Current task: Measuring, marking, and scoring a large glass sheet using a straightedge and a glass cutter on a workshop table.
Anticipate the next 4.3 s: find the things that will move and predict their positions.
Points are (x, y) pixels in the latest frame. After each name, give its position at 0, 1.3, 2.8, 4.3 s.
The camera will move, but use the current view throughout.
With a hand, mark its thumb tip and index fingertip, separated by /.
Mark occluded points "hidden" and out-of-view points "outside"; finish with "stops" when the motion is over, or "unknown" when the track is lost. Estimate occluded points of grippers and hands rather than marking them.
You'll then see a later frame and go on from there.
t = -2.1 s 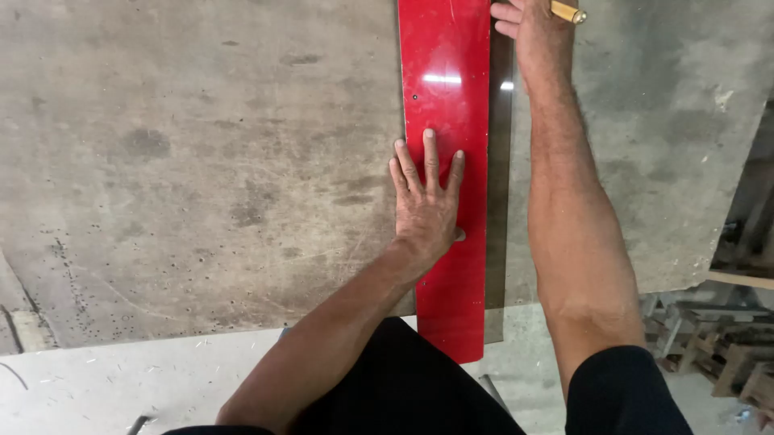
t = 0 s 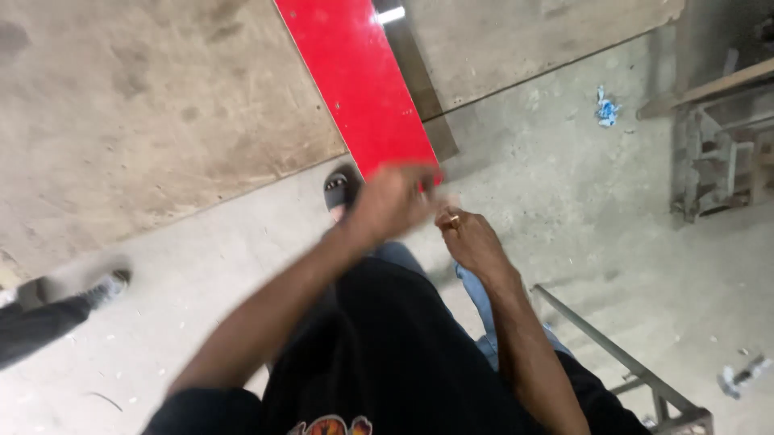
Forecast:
red straightedge board: (342, 54) (342, 54) (329, 12) (225, 99)
yellow glass cutter: (451, 220) (457, 203) (465, 179) (490, 172)
narrow tinted glass strip: (405, 54) (405, 54) (408, 2) outside
left hand: (434, 190)/(435, 178) (434, 172)/(427, 128) (399, 157)/(392, 157) (265, 222)/(269, 226)
right hand: (444, 218)/(441, 227) (457, 212)/(453, 202) (483, 157)/(459, 161) (500, 150)/(489, 153)

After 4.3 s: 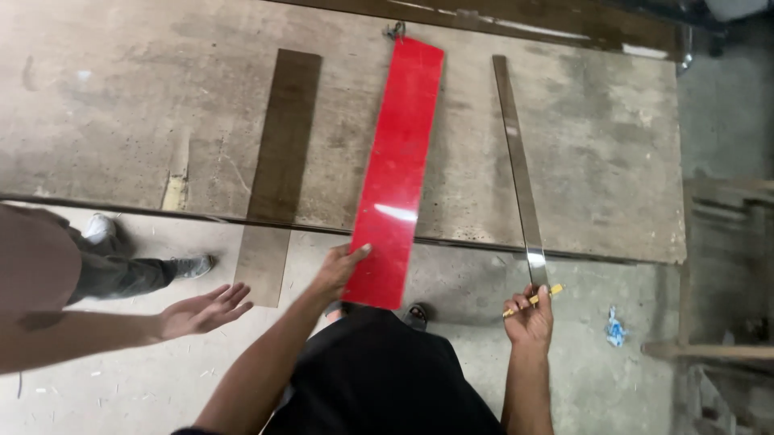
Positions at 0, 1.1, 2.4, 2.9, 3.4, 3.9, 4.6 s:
yellow glass cutter: (532, 301) (524, 314) hidden (334, 235) (308, 231) (275, 254) (341, 281)
narrow tinted glass strip: (519, 169) (469, 182) (133, 212) (70, 217) outside outside hidden
left hand: (377, 247)/(373, 253) (446, 250)/(447, 263) (182, 300)/(195, 313) (150, 302)/(167, 314) (53, 250)/(72, 259) outside (169, 242)/(168, 225)
right hand: (545, 287)/(537, 286) (517, 307)/(512, 318) unknown

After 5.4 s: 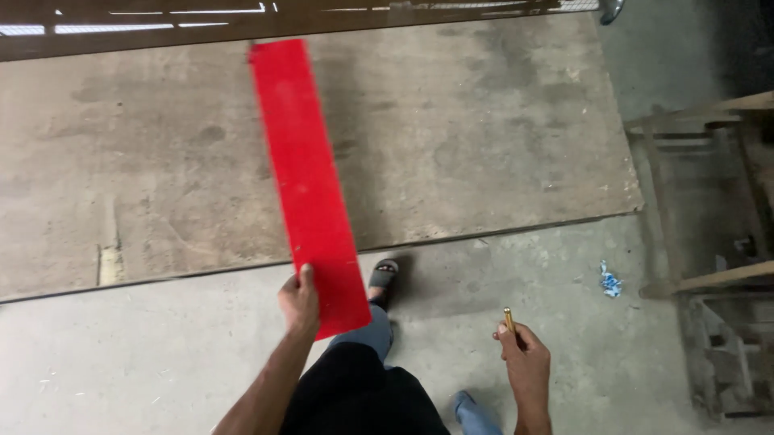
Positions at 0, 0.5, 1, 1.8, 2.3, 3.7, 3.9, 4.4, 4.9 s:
red straightedge board: (306, 184) (248, 163) (335, 171) (479, 147) (522, 106) hidden hidden (533, 28) (533, 28)
yellow glass cutter: (510, 324) (589, 244) (638, 197) outside (739, 71) outside outside outside outside
left hand: (306, 265)/(314, 289) (298, 243)/(317, 257) (381, 223)/(399, 228) (488, 182)/(467, 202) (500, 170)/(485, 186) outside outside outside (573, 8)/(573, 19)
right hand: (503, 324)/(495, 333) (582, 247)/(575, 256) (643, 198)/(639, 213) (773, 140)/(768, 156) (738, 73)/(738, 84) outside outside outside outside

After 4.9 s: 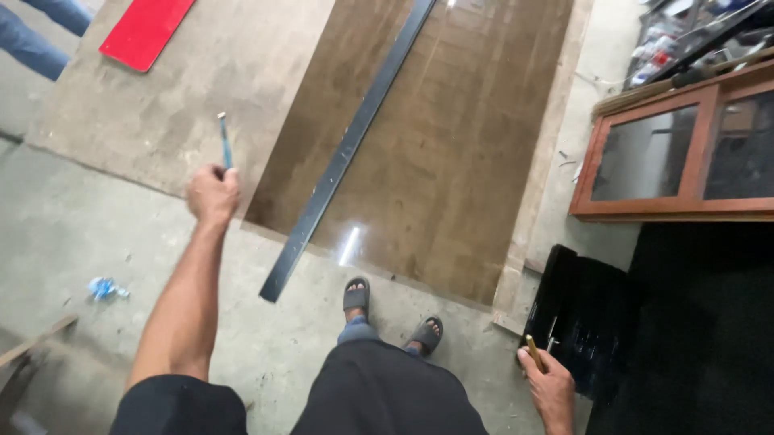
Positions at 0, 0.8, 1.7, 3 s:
yellow glass cutter: (535, 354) (489, 312) (471, 297) (507, 327)
blue glass cutter: (226, 151) (200, 139) stops
long dark metal straightedge: (369, 109) (390, 45) (296, 66) (188, 50)
left hand: (233, 172)/(229, 177) (341, 217)/(308, 204) (209, 258)/(191, 257) (151, 240)/(118, 243)
right hand: (521, 353)/(519, 358) (477, 311)/(478, 316) (459, 298)/(459, 302) (495, 325)/(497, 327)

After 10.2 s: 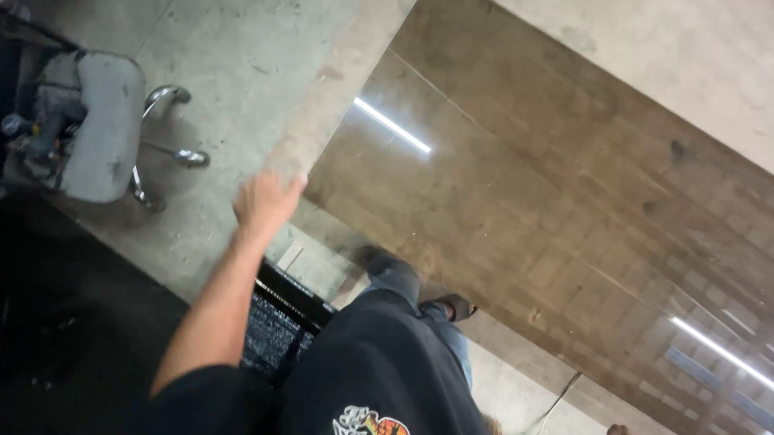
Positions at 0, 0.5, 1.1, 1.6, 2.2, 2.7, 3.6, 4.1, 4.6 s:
yellow glass cutter: hidden (626, 427) (497, 344) (458, 313) (455, 270) (456, 264) (399, 231) (400, 224) (342, 281)
large tinted glass sheet: (568, 205) (598, 225) (604, 230) (586, 223) (557, 204) (533, 184) (537, 197) (531, 210) (472, 177)
left hand: (304, 178)/(279, 187) (320, 205)/(298, 226) (319, 198)/(301, 207) (321, 198)/(300, 206) (309, 201)/(305, 211) (221, 209)/(225, 227) unknown

